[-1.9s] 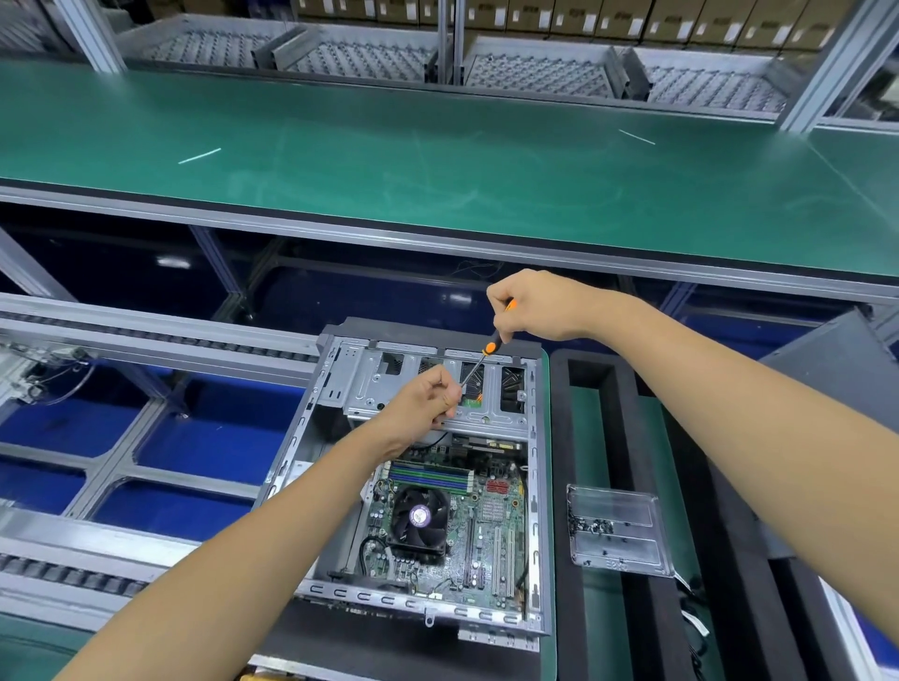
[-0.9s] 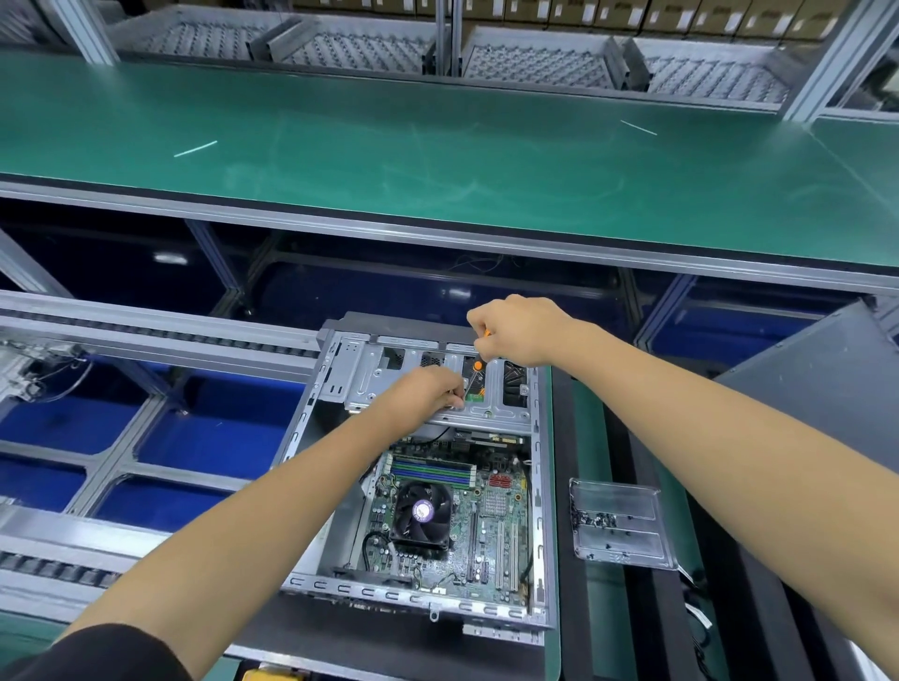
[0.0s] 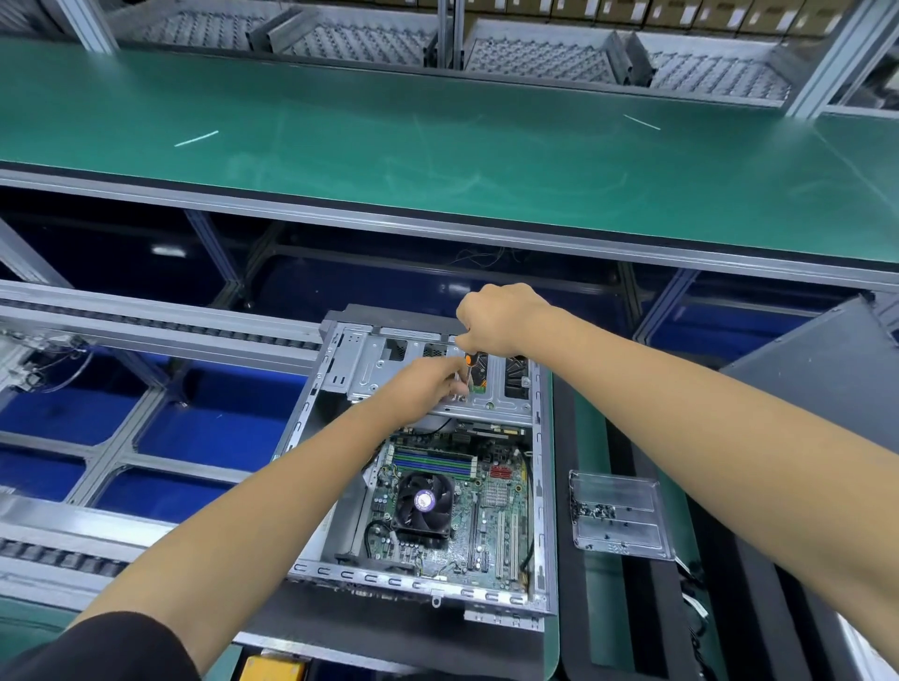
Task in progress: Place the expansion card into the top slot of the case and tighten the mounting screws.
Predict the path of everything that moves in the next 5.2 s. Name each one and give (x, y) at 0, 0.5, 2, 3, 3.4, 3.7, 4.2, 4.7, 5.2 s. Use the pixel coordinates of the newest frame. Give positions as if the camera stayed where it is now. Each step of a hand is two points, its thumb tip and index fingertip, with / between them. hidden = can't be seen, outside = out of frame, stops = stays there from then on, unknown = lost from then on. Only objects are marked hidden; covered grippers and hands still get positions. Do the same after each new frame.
left hand: (452, 385)/(460, 392) (458, 379)/(454, 385) (468, 373)/(465, 372) (448, 371)/(461, 377) (446, 371)/(469, 355) (461, 365)/(463, 369) (453, 371)/(463, 380) (459, 441)/(457, 446) (461, 426)/(467, 436)
right hand: (463, 333)/(485, 333) (484, 333)/(469, 326) (453, 334)/(464, 327) (452, 340)/(475, 324) (456, 344)/(492, 333) (473, 334)/(454, 330) (475, 334)/(454, 330) (479, 326)/(459, 327) (461, 336)/(476, 324)

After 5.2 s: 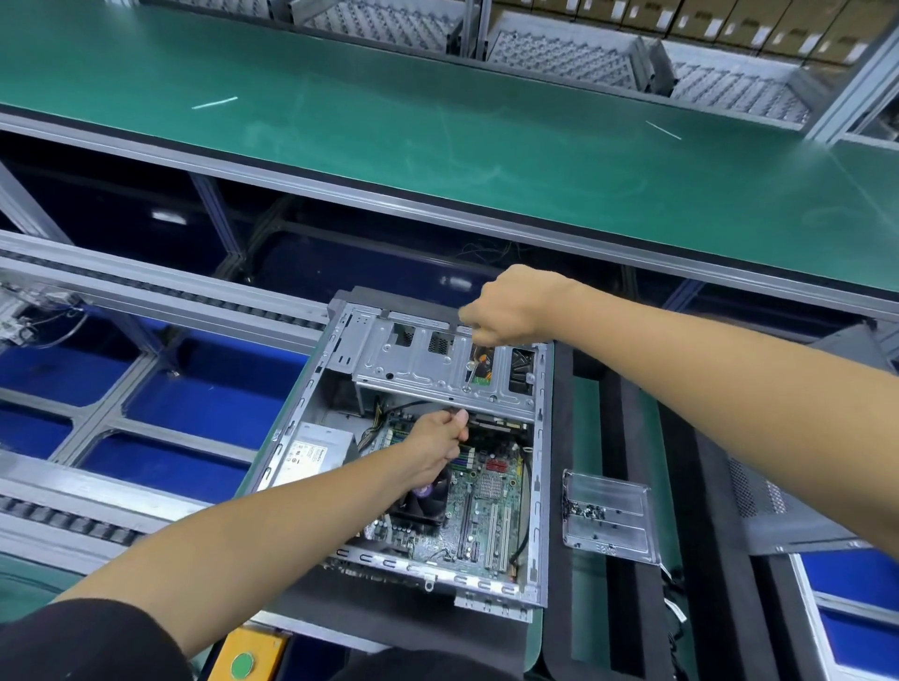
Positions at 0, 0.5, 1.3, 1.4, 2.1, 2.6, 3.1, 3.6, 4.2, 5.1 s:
orange and black screwdriver: (478, 354) (476, 353) (472, 354) (473, 353) (474, 351) (475, 351) (468, 354) (477, 353) (487, 324) (491, 309)
left hand: (463, 416)/(467, 426) (462, 415)/(460, 425) (463, 418)/(454, 419) (463, 418)/(453, 419) (463, 420)/(454, 420) (464, 419)/(454, 420) (464, 418)/(453, 419) (465, 416)/(455, 419) (448, 402)/(445, 421) (451, 360)/(456, 363)
right hand: (474, 327)/(489, 315) (484, 339)/(463, 334) (478, 330)/(487, 326) (477, 327)/(486, 324) (479, 327)/(473, 307) (481, 325)/(491, 320) (475, 329)/(485, 325) (489, 331)/(493, 325) (497, 300)/(512, 296) (513, 283)/(526, 284)

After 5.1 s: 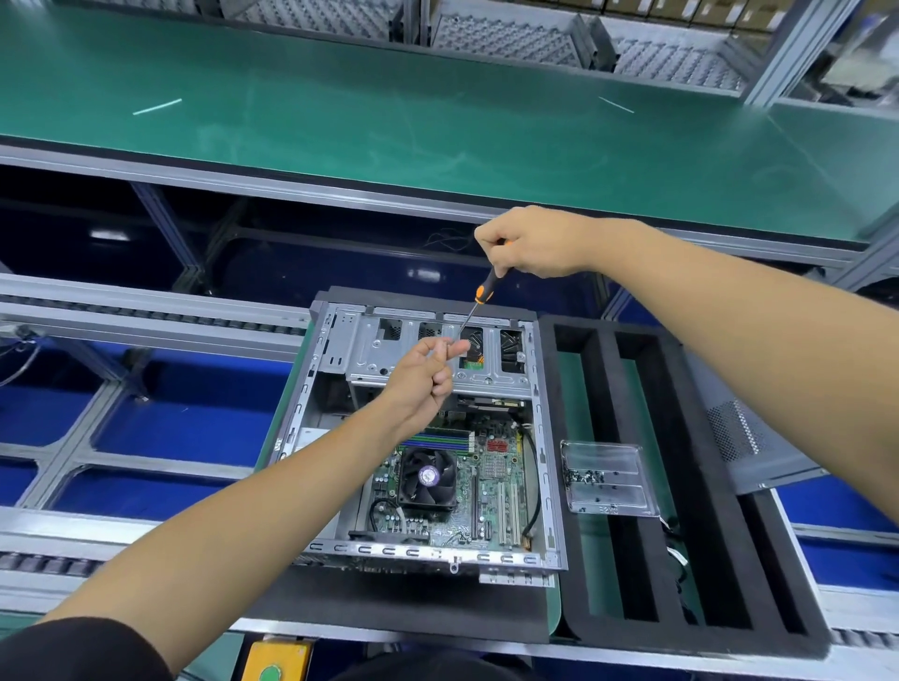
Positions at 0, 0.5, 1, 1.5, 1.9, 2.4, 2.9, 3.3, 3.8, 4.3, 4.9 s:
orange and black screwdriver: (482, 292) (485, 279) (491, 269) (502, 265) (517, 263) (527, 272) (525, 273) (533, 282) (547, 300) (539, 308) (539, 312)
left hand: (444, 348)/(450, 351) (445, 333)/(450, 334) (451, 323)/(459, 321) (470, 319)/(480, 313) (478, 318)/(489, 313) (462, 317)/(475, 322) (499, 323)/(502, 323) (515, 332)/(513, 331) (531, 354)/(526, 346) (525, 365)/(518, 354) (519, 365)/(514, 357)
right hand: (501, 264)/(514, 264) (506, 245)/(520, 250) (515, 238)/(515, 251) (516, 236)/(523, 242) (532, 228)/(539, 239) (541, 239)/(547, 248) (541, 240)/(548, 249) (541, 246)/(548, 256) (551, 269)/(559, 278) (538, 286)/(549, 290) (538, 286)/(549, 290)

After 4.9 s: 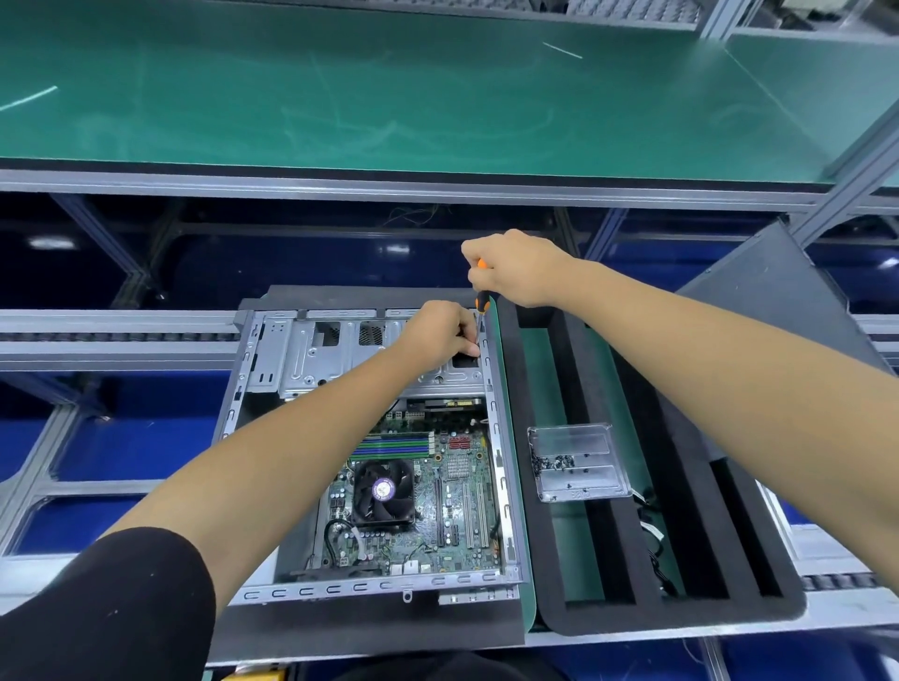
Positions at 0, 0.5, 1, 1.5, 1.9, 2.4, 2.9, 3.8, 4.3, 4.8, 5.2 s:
left hand: (473, 357)/(466, 349) (474, 350)/(469, 347) (474, 349)/(469, 348) (473, 350)/(469, 348) (470, 349)/(465, 346) (479, 346)/(469, 343) (483, 331)/(472, 326) (437, 349)/(442, 336) (469, 372)/(470, 345) (470, 360)/(474, 336) (469, 368)/(477, 340)
right hand: (478, 273)/(490, 277) (470, 269)/(491, 276) (480, 279)/(481, 278) (483, 280)/(485, 280) (481, 280)/(489, 279) (479, 280)/(496, 277) (477, 274)/(486, 275) (493, 286)/(483, 282) (483, 291)/(473, 281) (487, 285)/(469, 286) (472, 276)/(477, 278)

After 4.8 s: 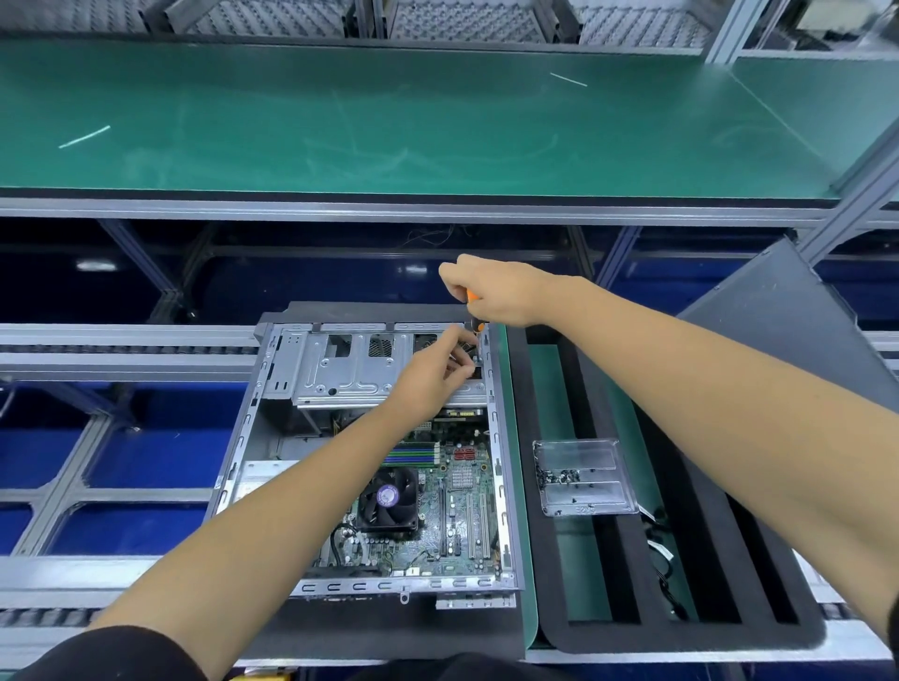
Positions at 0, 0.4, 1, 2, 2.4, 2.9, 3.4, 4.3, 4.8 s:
left hand: (472, 370)/(476, 348) (472, 378)/(478, 351) (476, 385)/(470, 367) (478, 384)/(466, 360) (480, 390)/(469, 348) (478, 387)/(468, 349) (475, 383)/(476, 362) (442, 385)/(414, 408) (434, 392)/(421, 404)
right hand: (486, 298)/(469, 299) (472, 290)/(477, 291) (496, 293)/(488, 292) (492, 297)/(491, 296) (492, 296)/(493, 296) (493, 295)/(491, 297) (488, 292)/(489, 296) (494, 300)/(476, 303) (472, 306)/(462, 305)

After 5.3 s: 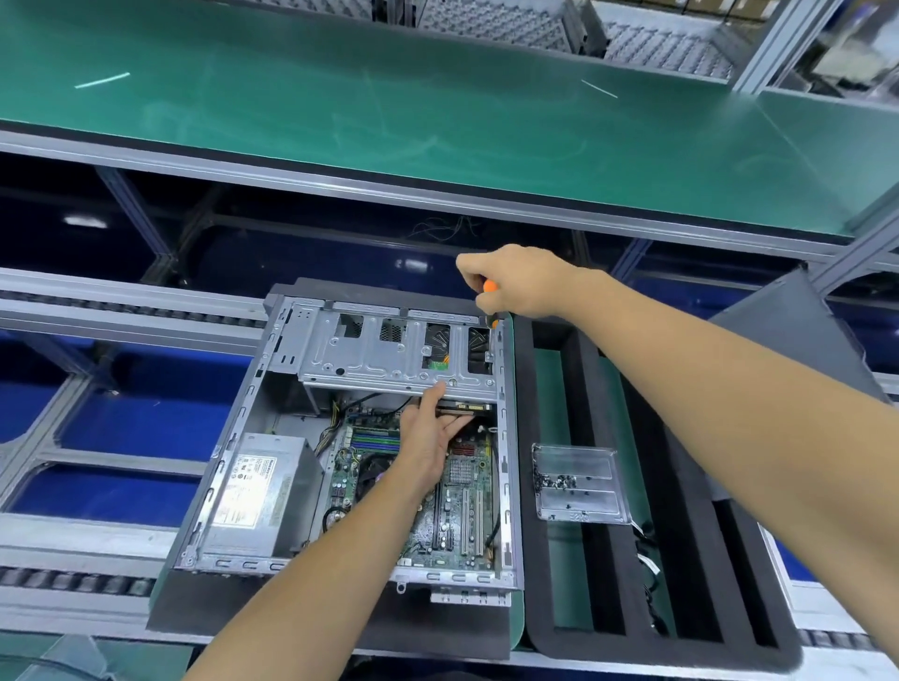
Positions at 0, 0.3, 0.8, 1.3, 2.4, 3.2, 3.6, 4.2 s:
orange and black screwdriver: (494, 320) (500, 319) (498, 312) (506, 315) (508, 327) (495, 332) (495, 336) (495, 340)
left hand: (446, 385)/(435, 394) (448, 385)/(436, 394) (449, 385)/(435, 396) (448, 386)/(433, 396) (465, 398)/(419, 410) (483, 363)/(489, 364) (488, 366)/(492, 367) (491, 368)/(487, 369)
right hand: (489, 297)/(488, 292) (495, 296)/(491, 296) (502, 286)/(502, 286) (520, 296)/(520, 288) (520, 301)/(519, 297) (494, 309)/(502, 305) (494, 311)/(502, 309) (504, 312)/(489, 306)

